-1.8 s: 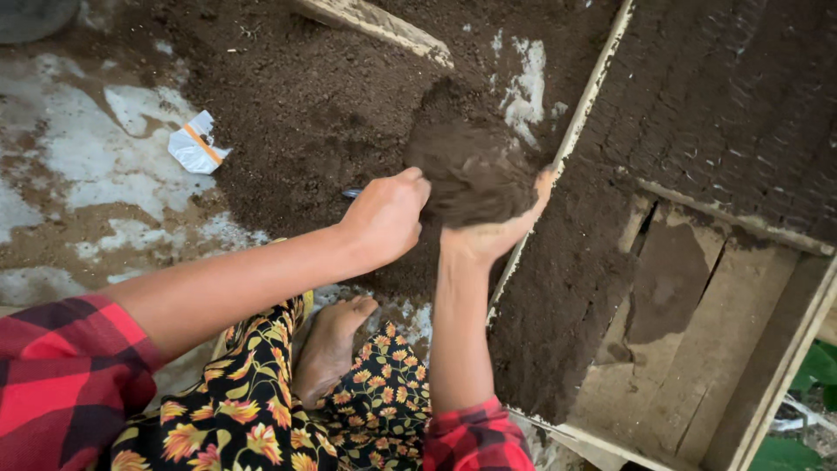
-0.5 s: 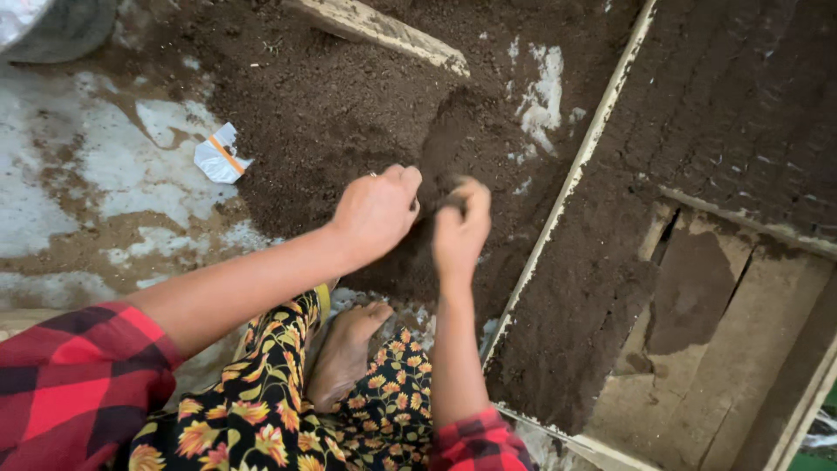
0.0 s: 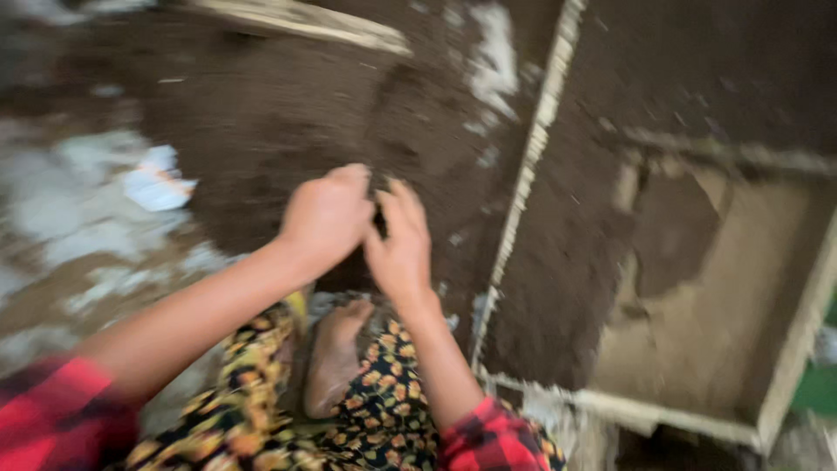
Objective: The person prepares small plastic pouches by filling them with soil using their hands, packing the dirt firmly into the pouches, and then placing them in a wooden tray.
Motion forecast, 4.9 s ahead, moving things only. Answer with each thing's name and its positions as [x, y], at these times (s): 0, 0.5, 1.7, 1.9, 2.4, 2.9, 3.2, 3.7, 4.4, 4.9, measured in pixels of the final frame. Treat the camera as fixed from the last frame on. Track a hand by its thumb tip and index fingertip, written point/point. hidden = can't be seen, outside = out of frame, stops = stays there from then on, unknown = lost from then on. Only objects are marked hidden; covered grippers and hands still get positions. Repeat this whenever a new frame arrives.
flat wooden scraper: [307, 22] [307, 22] [307, 22] [307, 22] [307, 22] outside outside [366, 51] [411, 91] [452, 174]
small plastic soil pouch: [377, 203] [630, 201] hidden hidden hidden hidden hidden hidden hidden hidden
left hand: [360, 206]/[354, 207] [374, 200]/[368, 183] [338, 206]/[336, 205] [342, 197]/[333, 201] [341, 179]/[329, 201] [314, 153]/[305, 152] [189, 31]/outside [295, 51]/[284, 30] [324, 198]/[321, 181] [328, 195]/[336, 191]
right hand: [369, 220]/[379, 188] [626, 217]/[625, 195] [585, 208]/[600, 193] [378, 267]/[402, 209] [374, 185]/[394, 161] outside outside [384, 78]/[365, 35] [422, 113]/[414, 88] [449, 193]/[456, 163]

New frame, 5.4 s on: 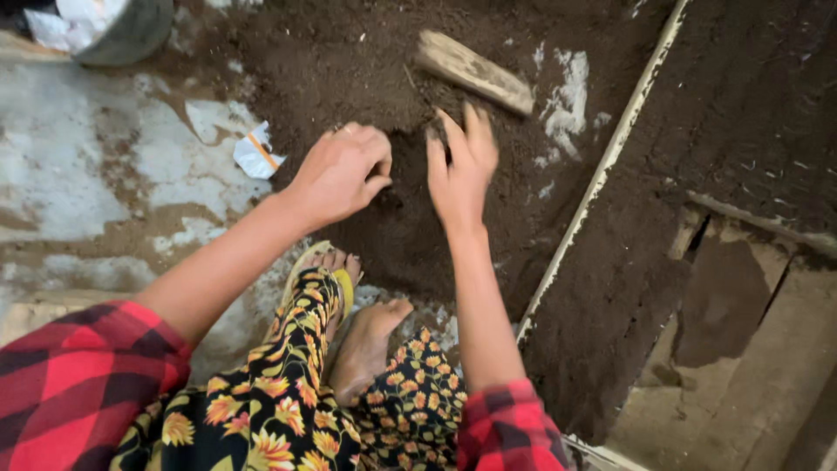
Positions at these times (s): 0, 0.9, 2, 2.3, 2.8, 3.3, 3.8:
small plastic soil pouch: hidden [411, 208] [437, 219] [449, 214] [442, 214] [434, 224] [477, 211]
left hand: [385, 182]/[378, 173] [399, 211]/[401, 192] [442, 210]/[436, 210] [447, 226]/[423, 212] [433, 202]/[421, 204] [417, 221]/[431, 197] [448, 235]/[460, 214]
right hand: [428, 141]/[432, 118] [419, 216]/[424, 204] [434, 220]/[440, 213] [459, 220]/[463, 219] [444, 239]/[439, 225] [429, 245]/[436, 233] [484, 233]/[486, 228]

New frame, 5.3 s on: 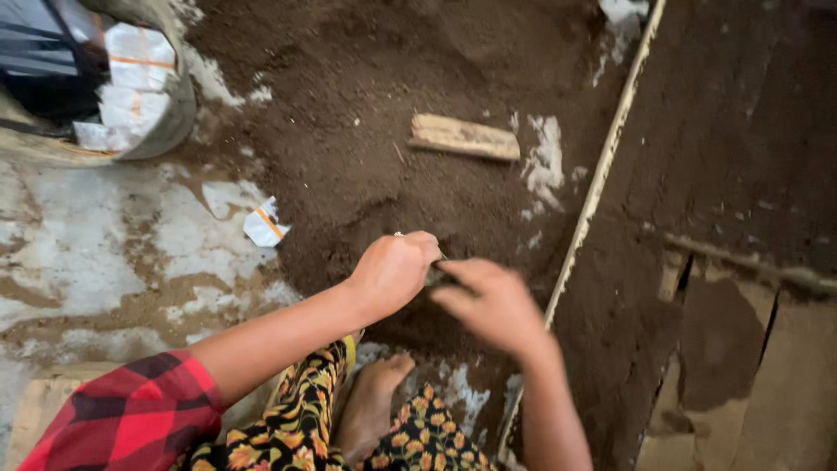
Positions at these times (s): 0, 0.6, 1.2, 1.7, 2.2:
small plastic soil pouch: [435, 271] [462, 263] [467, 275] [448, 249] [445, 254]
left hand: [421, 256]/[425, 268] [450, 260]/[447, 270] [451, 272]/[452, 264] [441, 242]/[431, 244] [434, 254]/[429, 248]
right hand: [452, 279]/[457, 257] [527, 199]/[509, 189] [449, 292]/[456, 267] [483, 252]/[472, 258] [463, 254]/[468, 243]

